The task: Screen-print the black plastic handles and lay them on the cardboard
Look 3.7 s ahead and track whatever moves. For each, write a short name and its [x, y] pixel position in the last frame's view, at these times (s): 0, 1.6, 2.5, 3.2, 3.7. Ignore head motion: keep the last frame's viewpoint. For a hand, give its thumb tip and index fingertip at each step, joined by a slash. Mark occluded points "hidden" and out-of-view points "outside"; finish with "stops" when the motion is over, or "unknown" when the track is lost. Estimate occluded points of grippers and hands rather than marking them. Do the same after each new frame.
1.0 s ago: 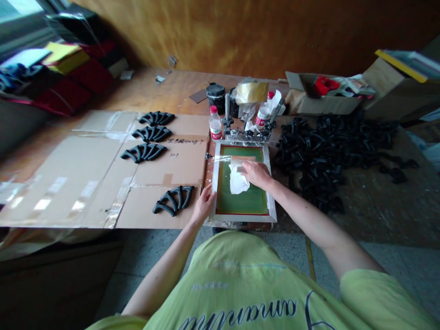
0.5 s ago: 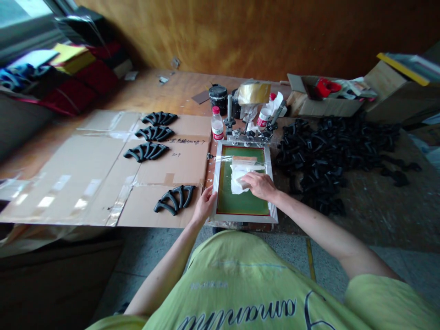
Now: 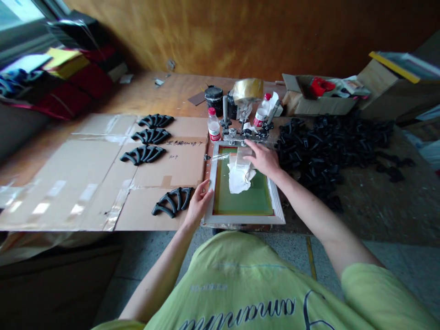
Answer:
screen printing frame with green mesh: [244, 182] [264, 124] [264, 124] [264, 124] [250, 173]
ink-covered squeegee: [243, 158] hidden hidden hidden [251, 136]
nested bunch of black plastic handles: [174, 202] [174, 202] [146, 182] [138, 176] [138, 176]
black plastic handle: hidden [156, 214] [124, 188] [119, 179] [119, 179]
left hand: [212, 188]/[210, 181] [164, 210]/[163, 217] [159, 192]/[152, 186] [165, 154]/[160, 148] [201, 159]/[207, 165]
right hand: [249, 155]/[248, 141] [279, 178]/[275, 173] [247, 183]/[239, 181] [232, 198]/[228, 185] [282, 162]/[278, 161]

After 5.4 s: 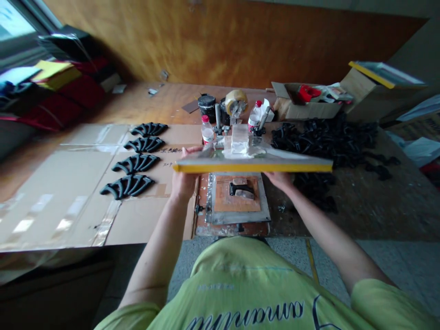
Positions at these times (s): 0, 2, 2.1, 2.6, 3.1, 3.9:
screen printing frame with green mesh: [246, 159] [248, 127] [248, 127] [248, 127] [241, 187] [236, 187]
ink-covered squeegee: [240, 140] [240, 140] [240, 140] [240, 140] [240, 140] [235, 178]
black plastic handle: [240, 189] [180, 201] [182, 204] stops
black plastic handle: hidden [265, 179] [242, 192] [235, 189] hidden hidden
left hand: [185, 149]/[203, 151] [187, 204]/[180, 214] [182, 203]/[176, 213] [180, 144]/[190, 147] [200, 182]/[207, 182] [211, 196]/[208, 191]
right hand: [261, 168]/[265, 170] [260, 186]/[261, 182] [239, 194]/[240, 189] [237, 189]/[233, 184] [269, 166]/[267, 163] [243, 189]/[238, 191]

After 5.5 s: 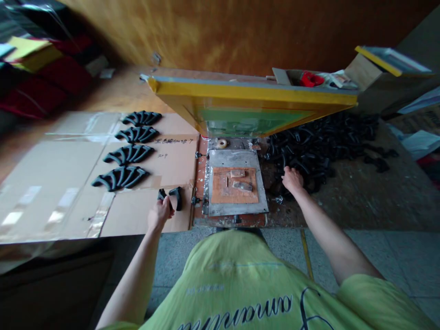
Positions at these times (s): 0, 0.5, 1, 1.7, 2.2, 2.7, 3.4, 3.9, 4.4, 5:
screen printing frame with green mesh: [246, 110] [246, 110] [238, 179] [234, 178] [235, 179] [250, 108] [252, 110] [252, 110] [241, 171] [235, 177]
ink-covered squeegee: hidden hidden [235, 150] [233, 169] [232, 158] hidden hidden hidden [235, 143] [232, 168]
black plastic handle: [283, 171] [239, 179] hidden hidden hidden [236, 180] [151, 205] [153, 210] stops
black plastic handle: hidden hidden hidden hidden hidden hidden [272, 186] [239, 181] hidden hidden
right hand: [283, 175]/[284, 172] [246, 179]/[240, 176] unknown

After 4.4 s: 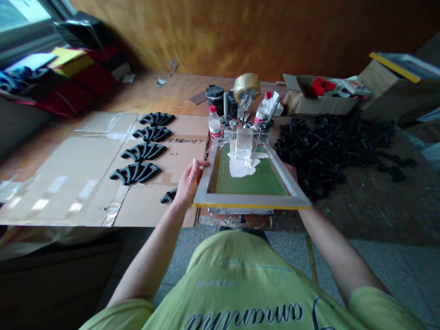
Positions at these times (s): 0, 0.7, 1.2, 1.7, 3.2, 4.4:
screen printing frame with green mesh: [247, 172] [241, 179] [241, 179] [259, 132] [263, 114] [241, 179]
ink-covered squeegee: [244, 144] [240, 168] [240, 163] hidden hidden [241, 167]
left hand: [198, 161]/[209, 163] [214, 186]/[213, 183] [214, 186]/[211, 180] [194, 129]/[206, 130] [191, 157]/[193, 163] [213, 189]/[213, 185]
right hand: [273, 167]/[267, 176] [248, 186]/[245, 188] [241, 174]/[237, 165] [258, 169]/[263, 171] [259, 176]/[253, 171] [250, 185]/[243, 186]

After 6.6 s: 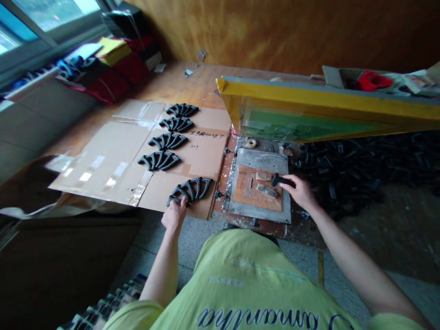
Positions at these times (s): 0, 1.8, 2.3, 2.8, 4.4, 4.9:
screen printing frame with green mesh: [302, 115] [299, 123] [258, 180] [259, 180] [280, 115] [280, 115]
black plastic handle: [282, 181] [265, 184] hidden hidden hidden [216, 181]
black plastic handle: hidden hidden hidden hidden [315, 200] [262, 185]
right hand: [283, 182]/[283, 177] [277, 183]/[273, 182] [264, 165]/[266, 156] [267, 187]/[264, 189] [305, 195]/[310, 201] [263, 184]/[258, 183]

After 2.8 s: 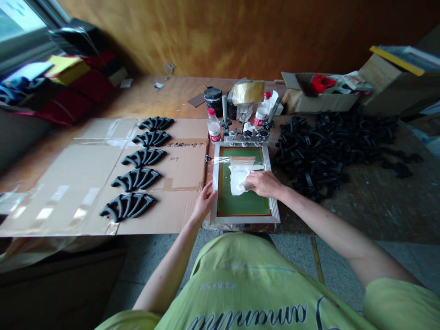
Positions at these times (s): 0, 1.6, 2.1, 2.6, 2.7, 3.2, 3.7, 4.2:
screen printing frame with green mesh: [244, 182] [250, 118] [250, 118] [246, 184] [244, 182] [243, 181] [243, 182] [256, 115]
ink-covered squeegee: [243, 169] hidden hidden [245, 158] [245, 158] [244, 170] [244, 164] hidden
black plastic handle: hidden [294, 190] [245, 185] hidden hidden hidden hidden [246, 183]
right hand: [250, 186]/[248, 188] [287, 187]/[291, 192] [246, 185]/[242, 184] [271, 166]/[266, 168] [265, 160]/[264, 151] [250, 190]/[248, 192] [242, 173]/[238, 162] [255, 181]/[260, 181]

